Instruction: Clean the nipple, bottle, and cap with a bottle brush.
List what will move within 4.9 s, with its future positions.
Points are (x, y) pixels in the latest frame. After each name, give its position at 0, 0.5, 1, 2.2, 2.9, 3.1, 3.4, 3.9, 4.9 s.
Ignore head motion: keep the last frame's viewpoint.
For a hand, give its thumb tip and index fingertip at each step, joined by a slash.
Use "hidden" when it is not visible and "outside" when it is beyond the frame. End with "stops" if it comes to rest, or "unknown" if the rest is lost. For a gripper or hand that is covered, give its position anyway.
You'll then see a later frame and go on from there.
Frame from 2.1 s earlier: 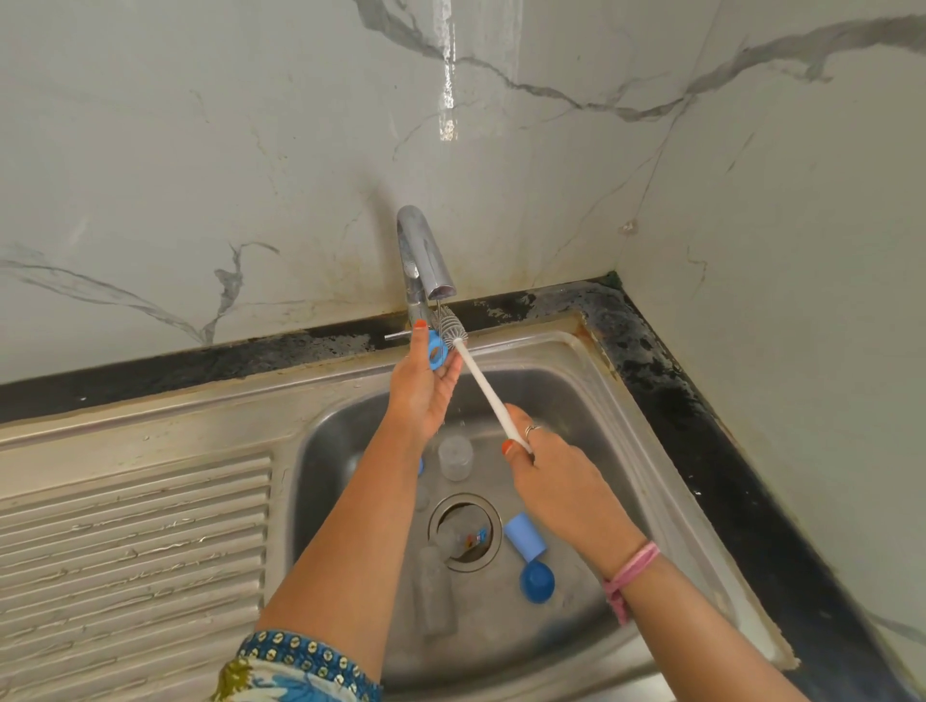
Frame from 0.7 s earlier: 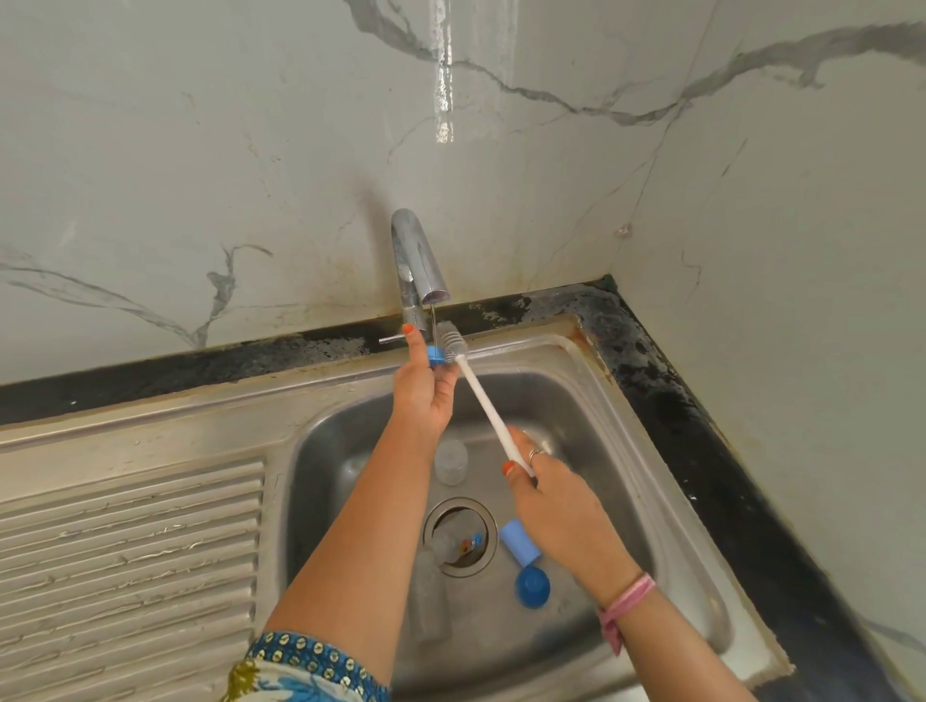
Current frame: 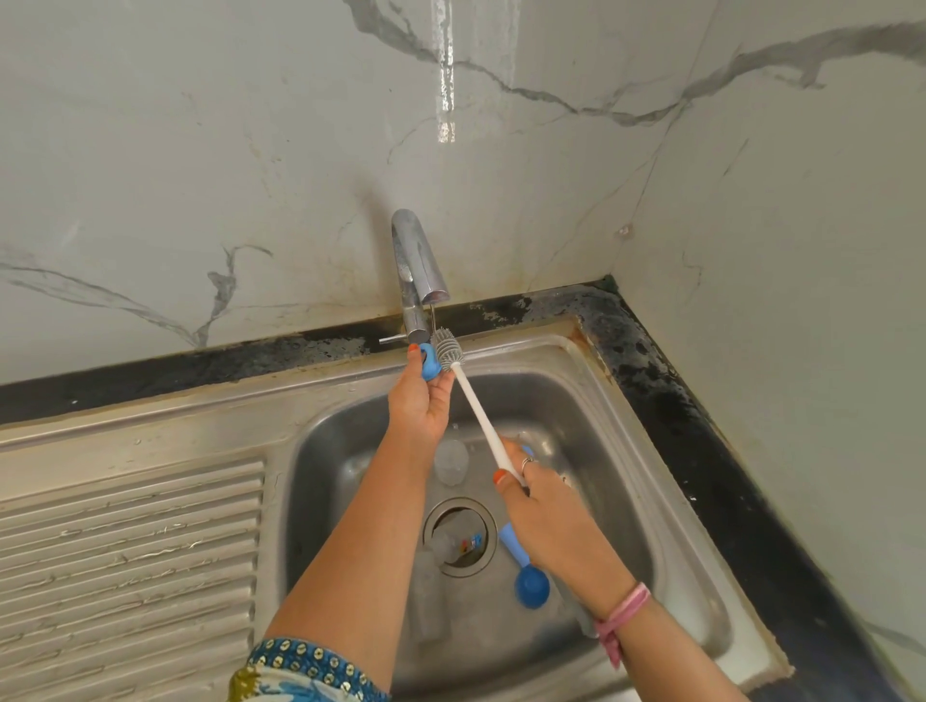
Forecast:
white and grey bottle brush: (505, 462) (514, 463) (512, 463) (506, 461) (498, 475) (510, 452) (493, 481) (503, 475) (509, 473)
bright blue bottle collar ring: (428, 362) (441, 364) (441, 371) (423, 357) (424, 354) (419, 366) (408, 360) (424, 334) (423, 329)
left hand: (425, 348)/(435, 350) (436, 348)/(440, 350) (435, 345)/(442, 348) (426, 339)/(431, 343) (428, 339)/(434, 340) (433, 359)/(424, 360) (411, 349)/(420, 343) (433, 307)/(448, 322) (426, 310)/(443, 315)
right hand: (498, 468)/(490, 438) (505, 471)/(502, 435) (504, 470)/(502, 439) (505, 483)/(492, 450) (495, 479)/(474, 459) (530, 469)/(512, 423) (494, 482)/(467, 466) (504, 471)/(477, 452) (508, 465)/(473, 448)

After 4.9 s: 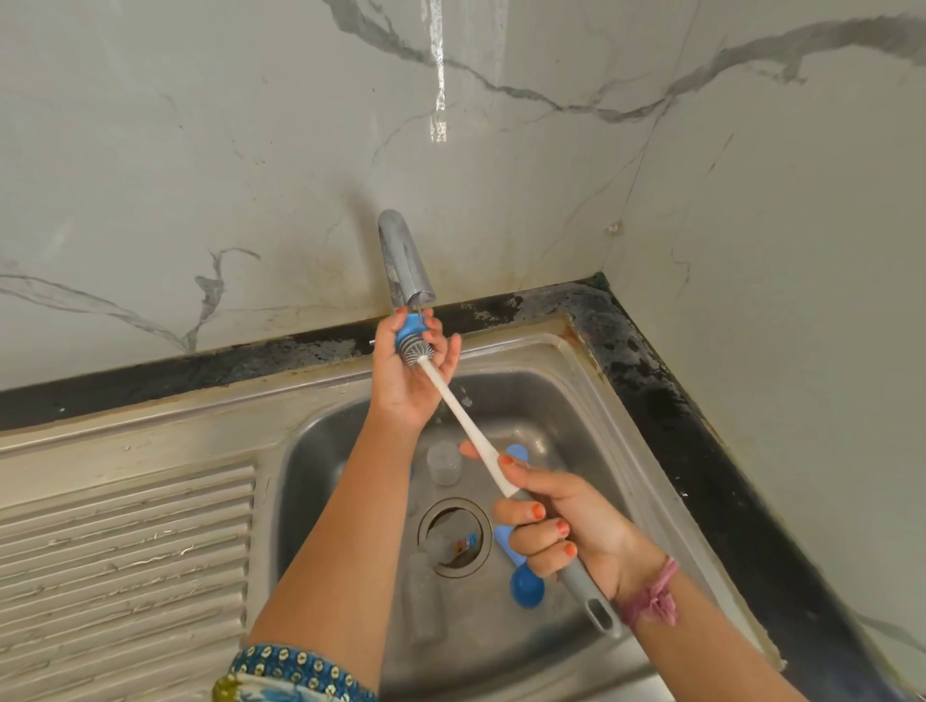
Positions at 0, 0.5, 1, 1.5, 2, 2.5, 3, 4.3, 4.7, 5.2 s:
white and grey bottle brush: (498, 473) (522, 468) (548, 481) (550, 487) (548, 483) (546, 485) (557, 504) outside outside outside
bright blue bottle collar ring: (411, 330) (367, 358) (423, 365) (421, 373) (410, 347) (412, 390) (416, 467) outside outside outside
chrome tap lever: (380, 340) (380, 340) (380, 340) (380, 340) (393, 332) (403, 324) stops
left hand: (413, 311)/(431, 315) (385, 329)/(384, 351) (456, 373)/(423, 349) (432, 359)/(416, 359) (444, 348)/(400, 316) (444, 404)/(403, 378) (439, 503)/(402, 456) outside outside outside
right hand: (497, 465)/(462, 448) (537, 489)/(519, 426) (550, 488)/(541, 451) (543, 493)/(536, 462) (538, 484)/(532, 464) (544, 483)/(530, 445) (584, 515)/(548, 469) outside outside outside

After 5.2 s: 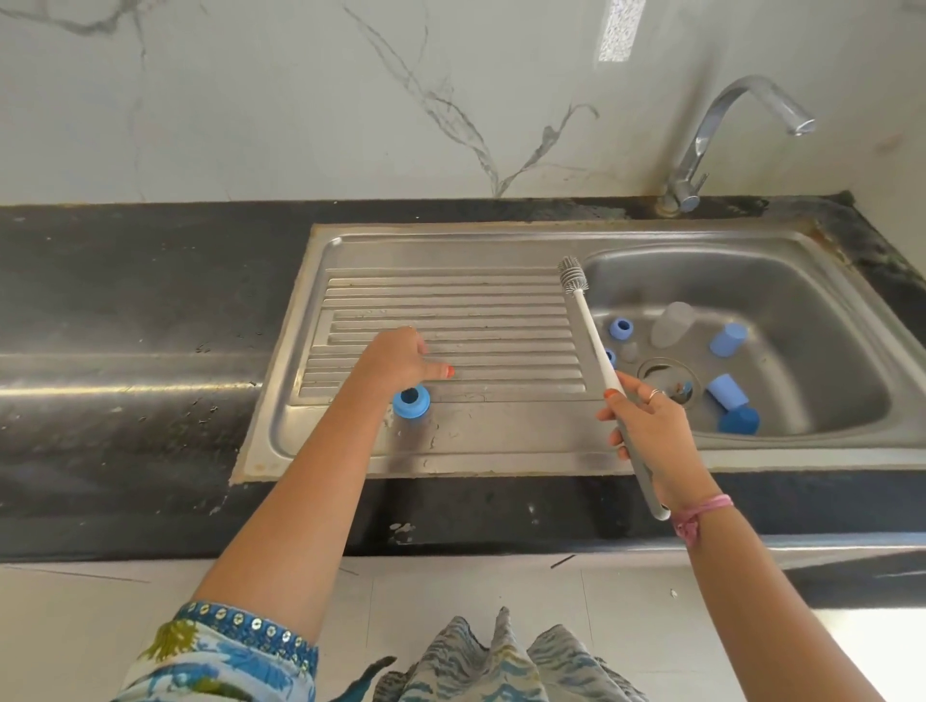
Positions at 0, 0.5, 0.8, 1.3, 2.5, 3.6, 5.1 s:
white and grey bottle brush: (612, 382) (691, 400) (777, 391) (855, 372) (805, 348) (841, 327) (829, 341)
small baby bottle with cartoon print: (673, 386) (673, 386) (673, 386) (673, 386) (677, 384) (721, 238) (722, 241)
chrome tap lever: (697, 185) (697, 185) (697, 185) (697, 185) (697, 185) (705, 181) (681, 196)
left hand: (454, 369)/(424, 351) (557, 340)/(557, 335) (624, 345)/(627, 341) (705, 365)/(696, 363) (671, 384)/(655, 359) (732, 210)/(701, 179) (724, 216)/(709, 235)
right hand: (611, 390)/(609, 372) (689, 410)/(690, 393) (777, 406)/(772, 387) (856, 382)/(843, 360) (805, 353)/(795, 342) (835, 337)/(833, 320) (829, 349)/(824, 334)

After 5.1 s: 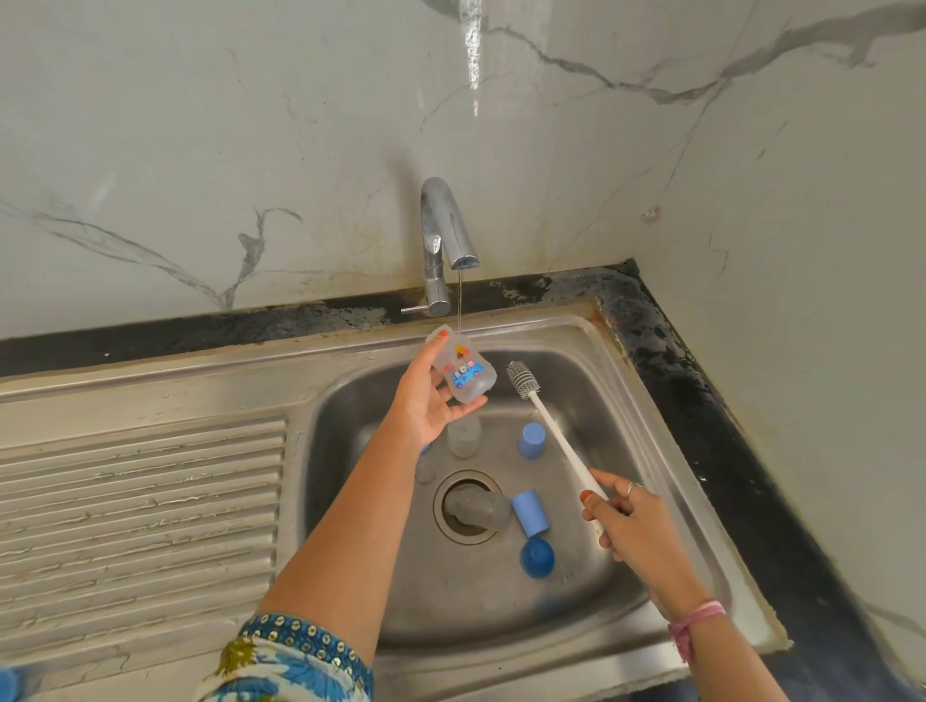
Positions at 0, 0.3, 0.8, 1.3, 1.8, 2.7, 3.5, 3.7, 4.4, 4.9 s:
white and grey bottle brush: (587, 482) (589, 486) (594, 476) (614, 453) (590, 451) (534, 443) (513, 455) (525, 440) (538, 438) (537, 447)
small baby bottle with cartoon print: (462, 365) (466, 367) (459, 347) (444, 357) (425, 352) (453, 356) (428, 345) (453, 337) (452, 364) (445, 346)
left hand: (452, 338)/(457, 350) (455, 333)/(486, 359) (461, 333)/(466, 352) (430, 330)/(431, 350) (424, 328)/(423, 349) (468, 318)/(450, 328) (420, 311)/(440, 319) (439, 328)/(452, 336) (442, 332)/(452, 341) (427, 321)/(448, 329)
right hand: (587, 494)/(584, 471) (588, 499)/(587, 478) (592, 492)/(586, 465) (611, 471)/(607, 432) (594, 465)/(581, 424) (527, 458)/(527, 443) (516, 451)/(502, 462) (533, 442)/(519, 439) (546, 452)/(540, 414) (527, 458)/(529, 435)

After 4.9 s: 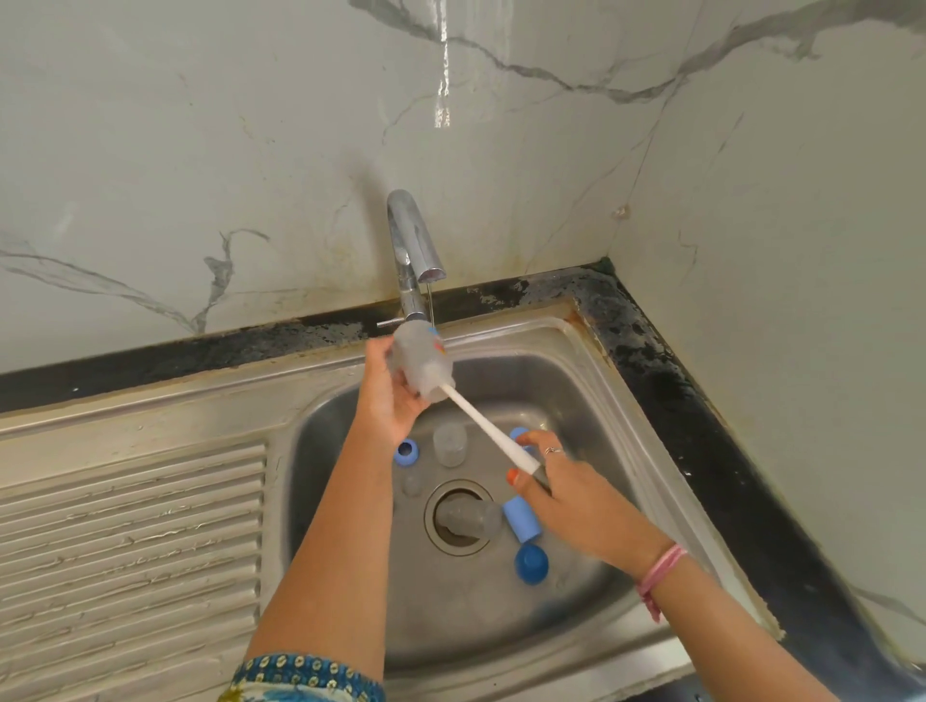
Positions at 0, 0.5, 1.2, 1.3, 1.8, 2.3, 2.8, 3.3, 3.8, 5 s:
white and grey bottle brush: (518, 454) (515, 441) (522, 438) (523, 440) (539, 451) (535, 443) (541, 448) (507, 441) (494, 433) (505, 418)
small baby bottle with cartoon print: (421, 358) (403, 367) (402, 335) (405, 337) (406, 335) (406, 344) (392, 345) (413, 348) (401, 353) (415, 347)
left hand: (401, 334)/(425, 340) (382, 324)/(408, 343) (407, 305)/(408, 319) (408, 303)/(414, 320) (410, 305)/(415, 321) (412, 307)/(412, 328) (386, 308)/(392, 331) (423, 328)/(396, 331) (417, 341)/(378, 329) (434, 336)/(382, 315)
right hand: (509, 467)/(510, 443) (519, 451)/(511, 447) (538, 440)/(507, 449) (538, 440)/(507, 449) (543, 448)/(509, 455) (539, 446)/(521, 440) (548, 455)/(531, 442) (504, 457)/(505, 397) (490, 443)/(486, 401) (502, 424)/(495, 375)

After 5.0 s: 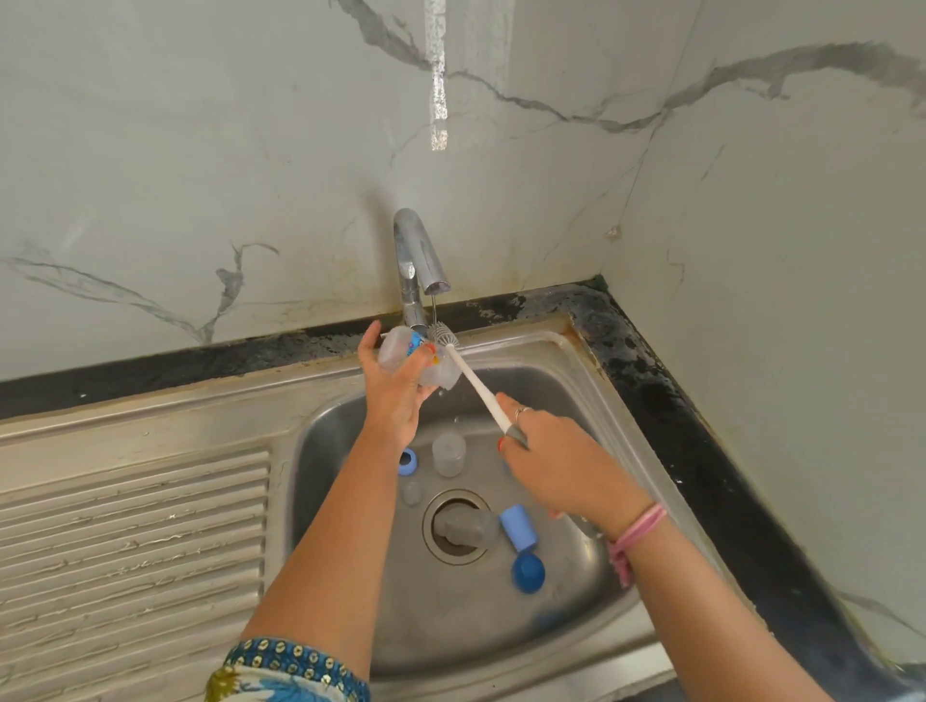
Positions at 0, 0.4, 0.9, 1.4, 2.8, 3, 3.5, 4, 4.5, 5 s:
white and grey bottle brush: (505, 424) (485, 454) (490, 446) (494, 461) (507, 446) (511, 433) (506, 444) (519, 434) (549, 432) (540, 421)
small baby bottle with cartoon print: (418, 358) (405, 356) (410, 354) (401, 352) (412, 349) (416, 347) (403, 357) (393, 362) (401, 346) (406, 341)
left hand: (437, 347)/(387, 326) (417, 321)/(407, 344) (420, 342)/(407, 343) (402, 353)/(398, 336) (424, 334)/(420, 339) (436, 338)/(419, 332) (423, 370)/(407, 339) (402, 345)/(400, 346) (416, 328)/(384, 330) (423, 325)/(396, 323)
right hand: (503, 429)/(496, 383) (487, 458)/(485, 400) (493, 448)/(494, 419) (494, 470)/(489, 417) (503, 455)/(498, 406) (509, 441)/(507, 397) (507, 451)/(495, 416) (517, 445)/(499, 401) (571, 448)/(543, 404) (577, 451)/(546, 406)

